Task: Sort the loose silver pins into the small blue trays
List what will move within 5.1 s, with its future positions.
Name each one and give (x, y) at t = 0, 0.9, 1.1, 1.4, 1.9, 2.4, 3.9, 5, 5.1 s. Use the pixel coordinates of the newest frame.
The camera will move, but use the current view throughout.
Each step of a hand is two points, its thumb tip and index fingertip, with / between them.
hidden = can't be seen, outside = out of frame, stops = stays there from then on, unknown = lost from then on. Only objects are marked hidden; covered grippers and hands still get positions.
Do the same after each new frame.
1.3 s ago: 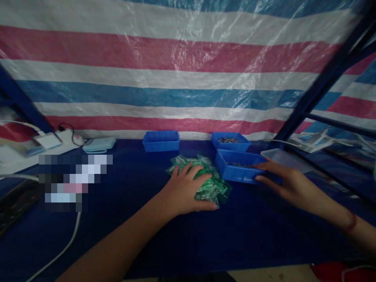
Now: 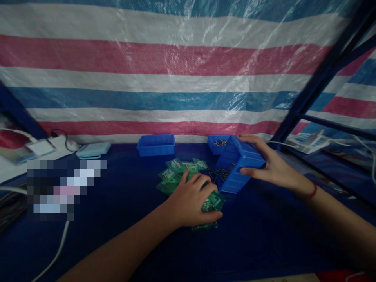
small blue plastic tray: (238, 164) (224, 164) (229, 158) (236, 133) (202, 133) (191, 143) stops
small blue plastic tray: (219, 144) (219, 144) (219, 144) (219, 144) (219, 144) (219, 144) (232, 151) (247, 155) (246, 156)
pile of silver pins: (221, 174) (215, 180) (215, 180) (215, 180) (215, 180) (215, 180) (215, 180) (223, 172) (226, 173)
left hand: (223, 217)/(218, 191) (221, 215)/(218, 187) (221, 214)/(218, 186) (231, 227)/(227, 197) (192, 166)/(194, 157) (158, 153)/(155, 145) (214, 218)/(217, 190) stops
right hand: (240, 169)/(239, 141) (225, 169)/(213, 143) (233, 167)/(220, 139) (234, 140)/(240, 110) (205, 138)/(212, 118) (200, 149)/(201, 141) (244, 147)/(248, 151) (247, 144)/(249, 135) (248, 143)/(247, 133)

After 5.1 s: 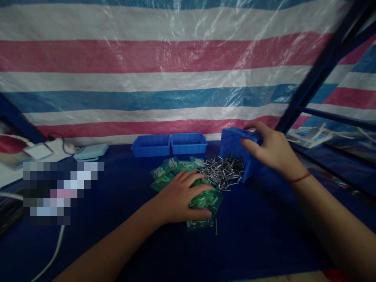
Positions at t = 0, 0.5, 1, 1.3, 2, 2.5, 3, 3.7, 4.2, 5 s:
small blue plastic tray: (240, 154) (222, 145) (218, 142) (232, 139) (231, 131) (223, 141) stops
pile of silver pins: (222, 172) (215, 172) (221, 183) (221, 183) (221, 183) (221, 183) (221, 183) (221, 183) (220, 182) (215, 176)
left hand: (210, 217)/(213, 188) (214, 214)/(210, 174) (216, 209)/(214, 176) (216, 208)/(213, 178) (216, 208)/(213, 178) (215, 208)/(213, 178) (216, 209)/(214, 178) (215, 209)/(213, 178) (214, 210)/(213, 178) (201, 181)/(201, 169)
right hand: (243, 140)/(243, 130) (226, 142)/(225, 129) (223, 150)/(220, 132) (234, 150)/(234, 126) (244, 130)/(245, 130) (235, 137)/(236, 143) (239, 139)/(237, 144) (230, 143)/(225, 143) (212, 160)/(209, 163) (216, 182)/(203, 169)

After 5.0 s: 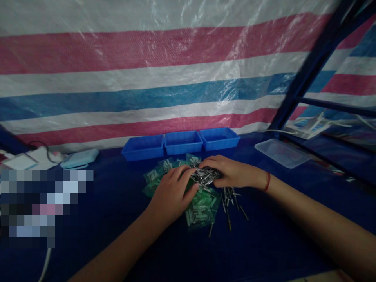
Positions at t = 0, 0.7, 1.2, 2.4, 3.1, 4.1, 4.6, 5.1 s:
pile of silver pins: (211, 178) (216, 178) (215, 177) (209, 177) (186, 170) (211, 178) stops
left hand: (197, 184)/(197, 171) (197, 184)/(196, 168) (193, 210)/(187, 165) (209, 230)/(201, 173) (196, 197)/(175, 152) (196, 194)/(191, 170) (195, 193)/(192, 168) (149, 167)/(149, 159)
right hand: (213, 183)/(199, 171) (217, 166)/(205, 164) (240, 216)/(224, 171) (208, 176)/(199, 169) (179, 172)/(169, 167) (218, 159)/(216, 157) (225, 154)/(219, 152) (223, 156)/(221, 157)

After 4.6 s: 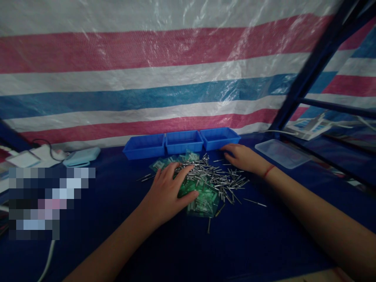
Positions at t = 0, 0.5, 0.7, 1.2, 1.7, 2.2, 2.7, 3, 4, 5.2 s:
pile of silver pins: (214, 176) (214, 176) (214, 176) (205, 175) stops
left hand: (195, 192)/(193, 167) (151, 166)/(151, 158) (146, 169)/(147, 161) (147, 174)/(151, 171) (148, 180)/(145, 167) (137, 180)/(139, 175) (147, 178)/(150, 173) (151, 177)/(153, 174) (201, 181)/(199, 170) (201, 177)/(199, 181)
right hand: (226, 154)/(220, 152) (224, 156)/(221, 157) (220, 165)/(218, 164) (223, 194)/(211, 171) (238, 199)/(217, 169) (248, 194)/(238, 193) (220, 177)/(218, 184) (216, 174)/(212, 180) (211, 180)/(206, 183) (211, 183)/(208, 177)

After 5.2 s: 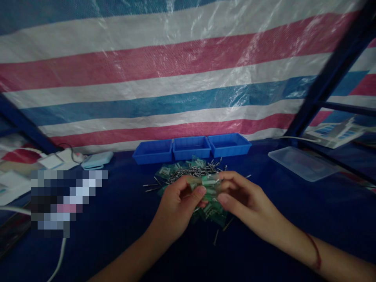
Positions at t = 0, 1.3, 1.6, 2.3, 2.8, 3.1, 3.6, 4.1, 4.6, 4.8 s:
small green plastic packet: (207, 186) (157, 152) (157, 152) (157, 152) (157, 152) (157, 152) hidden hidden hidden hidden
small green plastic packet: hidden (190, 197) (194, 190) (206, 186) (206, 187) (204, 185) (148, 142) (154, 153) stops
left hand: (206, 187)/(205, 191) (184, 200)/(187, 200) (183, 182)/(190, 181) (205, 192)/(203, 195) (208, 190)/(202, 177) (208, 195)/(201, 176) (154, 143)/(149, 139) (182, 174)/(184, 172) (204, 196)/(205, 188) (209, 203)/(207, 191)
right hand: (217, 195)/(214, 188) (218, 195)/(208, 195) (212, 199)/(207, 185) (212, 196)/(212, 199) (223, 191)/(214, 176) (214, 194)/(223, 207) (211, 203)/(203, 190) (207, 219)/(203, 199) (214, 197)/(208, 197) (220, 184)/(214, 186)

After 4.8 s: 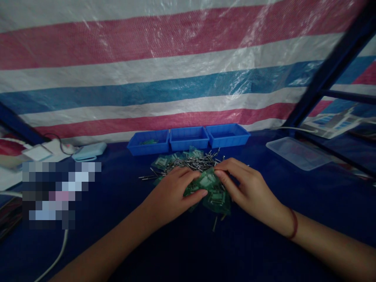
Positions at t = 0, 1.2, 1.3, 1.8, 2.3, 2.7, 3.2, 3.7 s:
small green plastic packet: (206, 181) (203, 174) (203, 175) (184, 152) (150, 142) stops
small green plastic packet: (218, 201) (218, 201) (218, 201) (218, 201) (218, 201) (218, 201) (221, 184) (209, 174)
left hand: (207, 193)/(205, 181) (204, 172)/(201, 180) (204, 173)/(201, 180) (179, 152)/(176, 146) (146, 144)/(141, 133) (189, 176)/(196, 175) (207, 187)/(210, 171) (206, 178)/(204, 183)
right hand: (219, 174)/(213, 176) (214, 182)/(214, 181) (210, 185)/(216, 193) (214, 176)/(214, 183) (218, 179)/(215, 186) (212, 208)/(218, 203) (225, 172)/(225, 180) (220, 171)/(219, 167)

